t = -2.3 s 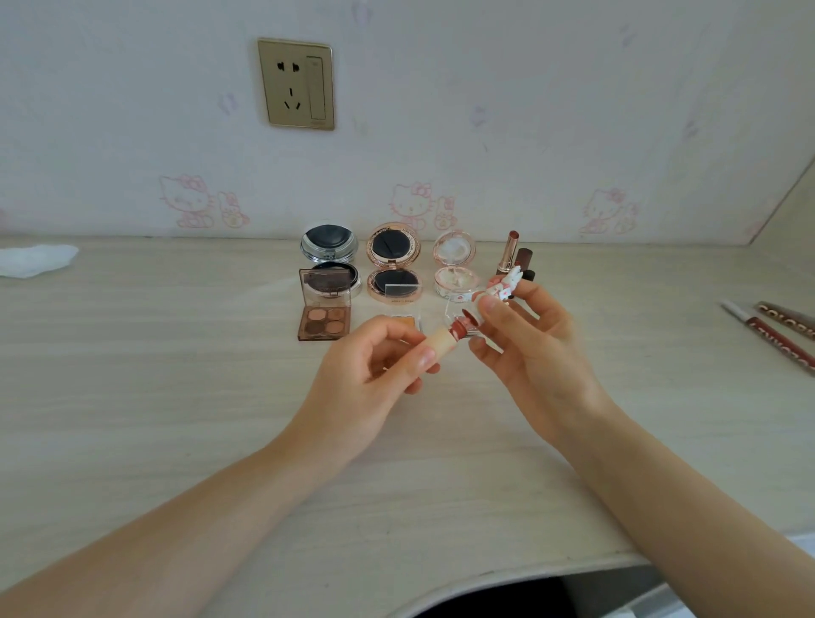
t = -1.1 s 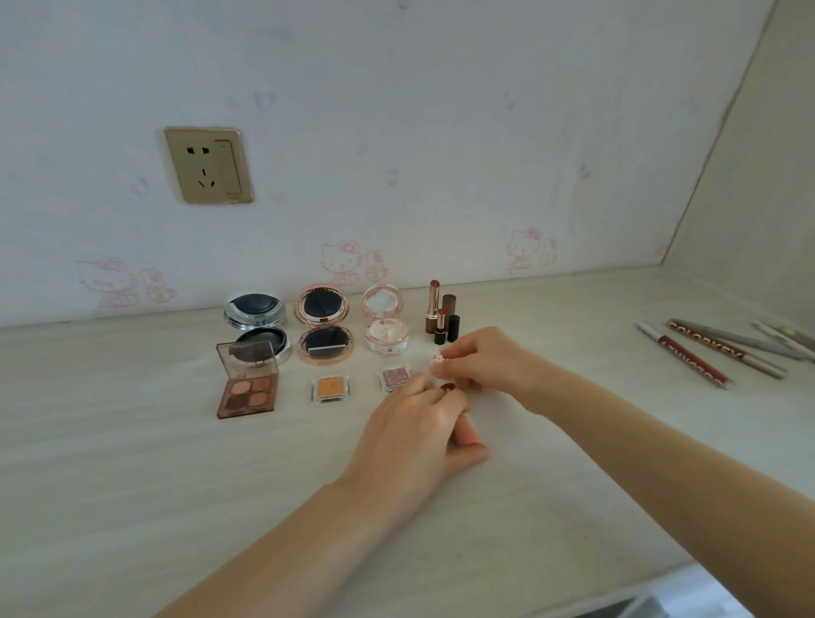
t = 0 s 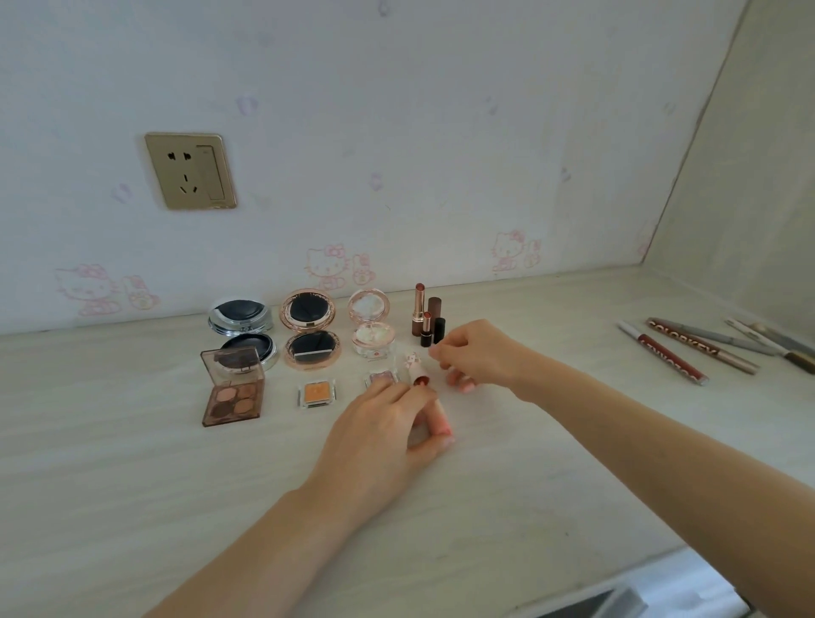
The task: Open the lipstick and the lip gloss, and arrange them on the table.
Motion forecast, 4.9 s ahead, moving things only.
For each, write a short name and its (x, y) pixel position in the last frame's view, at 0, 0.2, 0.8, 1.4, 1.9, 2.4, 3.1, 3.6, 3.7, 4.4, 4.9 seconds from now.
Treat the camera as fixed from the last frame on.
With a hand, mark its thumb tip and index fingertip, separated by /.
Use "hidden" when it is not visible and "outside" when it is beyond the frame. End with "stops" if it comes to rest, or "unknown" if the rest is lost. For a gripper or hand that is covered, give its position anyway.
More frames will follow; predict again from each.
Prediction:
red Colorkey lip gloss with silver cap: (663, 353) (663, 353) (663, 353) (658, 351) (649, 349) (552, 314) (338, 358) (282, 390) (284, 401) (283, 409) (272, 405)
left hand: (457, 433)/(444, 401) (464, 410)/(452, 385) (618, 360)/(616, 354) (634, 340)/(643, 322) (622, 337)/(623, 336) (534, 300)/(539, 291) (334, 361)/(346, 350) (279, 398)/(290, 383) (280, 414)/(291, 396) (273, 422)/(263, 406) (264, 419)/(262, 398)
right hand: (431, 349)/(436, 363) (483, 354)/(479, 358) (688, 359)/(677, 355) (673, 365)/(672, 353) (679, 361)/(670, 356) (586, 359)/(588, 345) (349, 423)/(352, 423) (314, 375)/(316, 354) (312, 372)/(312, 369) (329, 372)/(324, 403) (313, 401)/(317, 381)

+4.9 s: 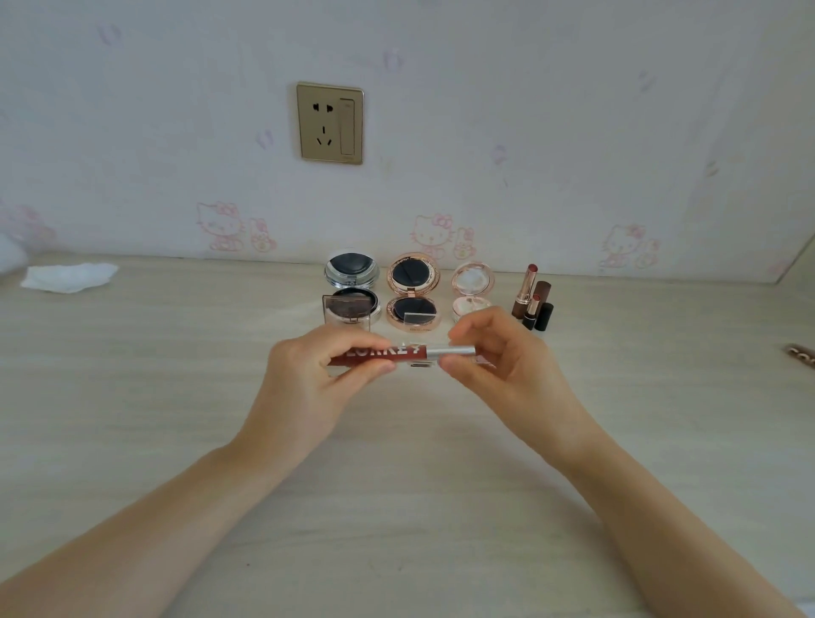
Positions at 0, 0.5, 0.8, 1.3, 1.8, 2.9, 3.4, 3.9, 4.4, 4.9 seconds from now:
red Colorkey lip gloss with silver cap: (400, 354) (403, 356) (407, 357) (424, 358) (427, 358) (423, 356) (427, 358) (426, 356) (431, 352) (435, 357)
left hand: (394, 365)/(392, 345) (398, 367)/(394, 348) (398, 367)/(399, 351) (412, 376)/(408, 367) (413, 374)/(410, 368) (410, 372)/(410, 366) (413, 374)/(414, 367) (410, 371)/(410, 366) (408, 373)/(414, 367) (407, 395)/(417, 365)
right hand: (439, 357)/(448, 339) (448, 345)/(439, 330) (452, 354)/(444, 330) (451, 343)/(459, 325) (468, 340)/(459, 318) (472, 336)/(469, 309) (466, 333)/(468, 322) (464, 342)/(456, 318) (478, 330)/(470, 303) (504, 302)/(501, 278)

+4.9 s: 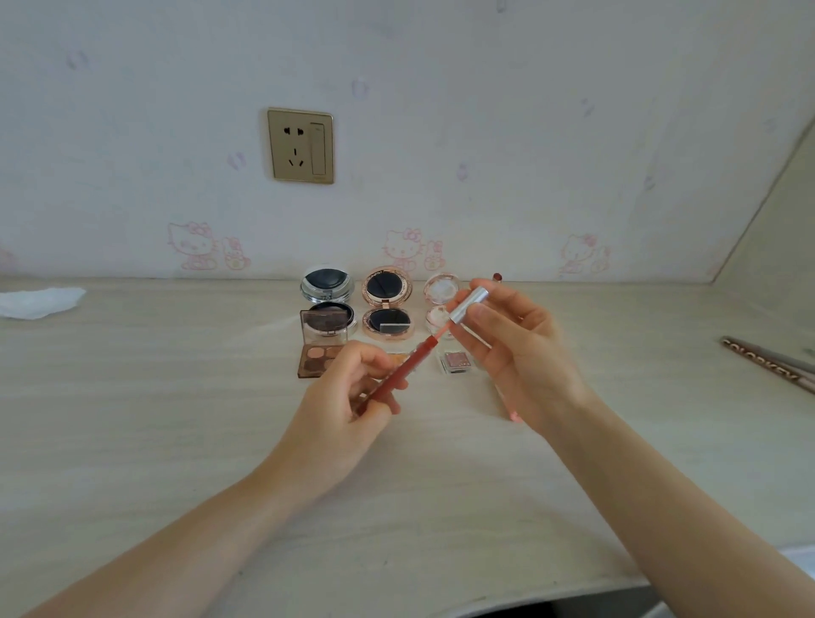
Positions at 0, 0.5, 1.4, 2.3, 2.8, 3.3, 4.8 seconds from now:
red Colorkey lip gloss with silver cap: (410, 363) (497, 376) (577, 395) (536, 388) (534, 387) (536, 390) (533, 401)
brown Colorkey lip gloss with gold cap: (777, 367) (777, 367) (777, 367) (777, 367) (777, 367) (777, 367) (794, 369)
left hand: (386, 401)/(394, 372) (478, 428)/(497, 406) (601, 464)/(591, 423) (582, 442)/(568, 425) (575, 445)/(564, 428) (579, 455)/(569, 434) (748, 357)/(763, 337)
right hand: (471, 310)/(467, 288) (533, 298)/(527, 285) (549, 321)/(550, 319) (499, 340)/(499, 337) (503, 344)/(501, 339) (505, 350)/(504, 346) outside/(814, 379)

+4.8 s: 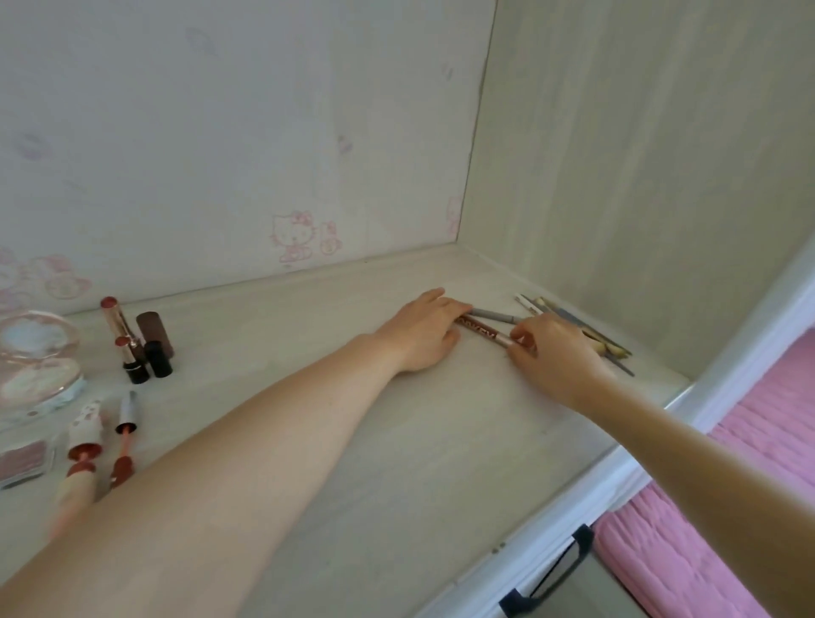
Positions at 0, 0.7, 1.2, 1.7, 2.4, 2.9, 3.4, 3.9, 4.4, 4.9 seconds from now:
brown Colorkey lip gloss with gold cap: (485, 331) (385, 311) outside hidden hidden hidden hidden hidden hidden hidden
left hand: (454, 325)/(469, 299) (387, 317)/(391, 304) (3, 459)/outside outside outside outside outside outside outside outside
right hand: (511, 338)/(512, 332) (447, 303)/(433, 325) (156, 356)/(147, 400) outside outside outside outside outside outside outside

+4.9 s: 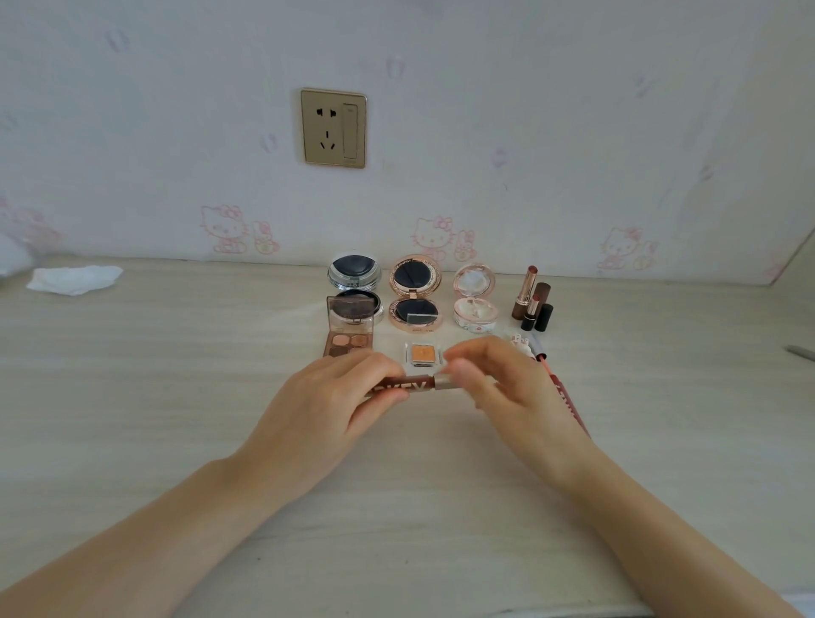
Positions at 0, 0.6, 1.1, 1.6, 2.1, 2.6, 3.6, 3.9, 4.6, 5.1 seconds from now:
brown Colorkey lip gloss with gold cap: (406, 382) (405, 385) (403, 387) (403, 385) (404, 385) (404, 372) (661, 394) (639, 408) (595, 394) (586, 392)
left hand: (407, 391)/(400, 384) (405, 391)/(401, 384) (404, 392)/(401, 384) (403, 391)/(399, 384) (403, 391)/(399, 382) (395, 385)/(389, 370) (681, 487)/(685, 441) (658, 488)/(663, 457) (654, 464)/(649, 457) (653, 461)/(646, 456)
right hand: (450, 362)/(441, 366) (449, 365)/(441, 398) (439, 384)/(431, 382) (452, 361)/(443, 396) (452, 360)/(445, 399) (478, 359)/(468, 357) (646, 307)/(638, 310) (614, 326)/(609, 329) (557, 336)/(559, 340) (546, 336)/(548, 340)

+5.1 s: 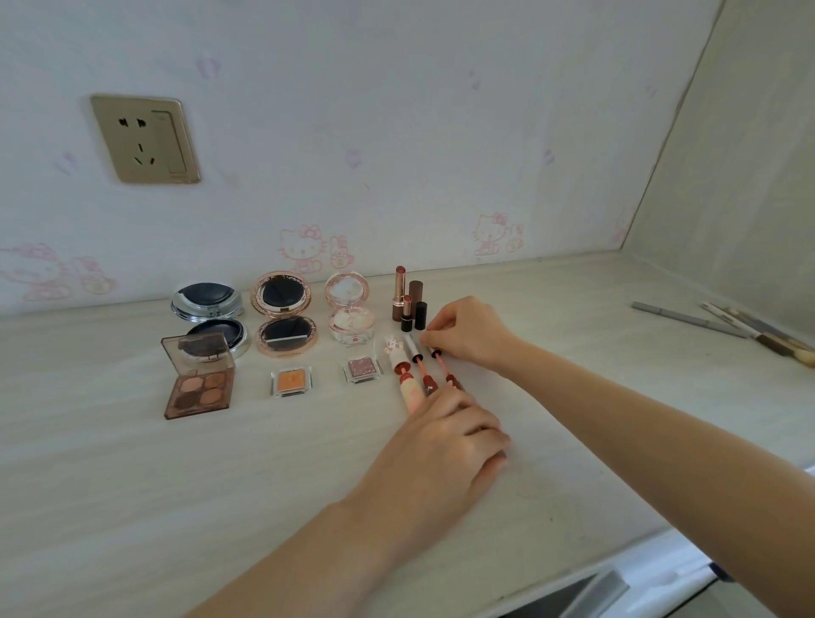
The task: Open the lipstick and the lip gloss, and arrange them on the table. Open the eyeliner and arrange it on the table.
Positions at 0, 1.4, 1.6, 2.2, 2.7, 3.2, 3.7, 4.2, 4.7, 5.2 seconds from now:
slim grey eyeliner pencil: (690, 320) (690, 320) (690, 320) (686, 323) (674, 331) (622, 326) (478, 335) (305, 362) (261, 386) (224, 402)
left hand: (511, 449)/(510, 442) (638, 373)/(639, 362) (663, 353)/(664, 346) (638, 307)/(654, 290) (642, 311)/(644, 315) (584, 322)/(597, 309) (420, 326)/(423, 313) (237, 364)/(241, 366) (203, 396)/(198, 394) (201, 386)/(230, 370)
right hand: (422, 335)/(426, 339) (698, 381)/(685, 367) (732, 367)/(720, 350) (742, 328)/(724, 304) (738, 331)/(723, 333) (696, 343)/(696, 330) (543, 366)/(543, 355) (371, 366)/(362, 368) (331, 371)/(314, 382) (265, 447)/(261, 449)

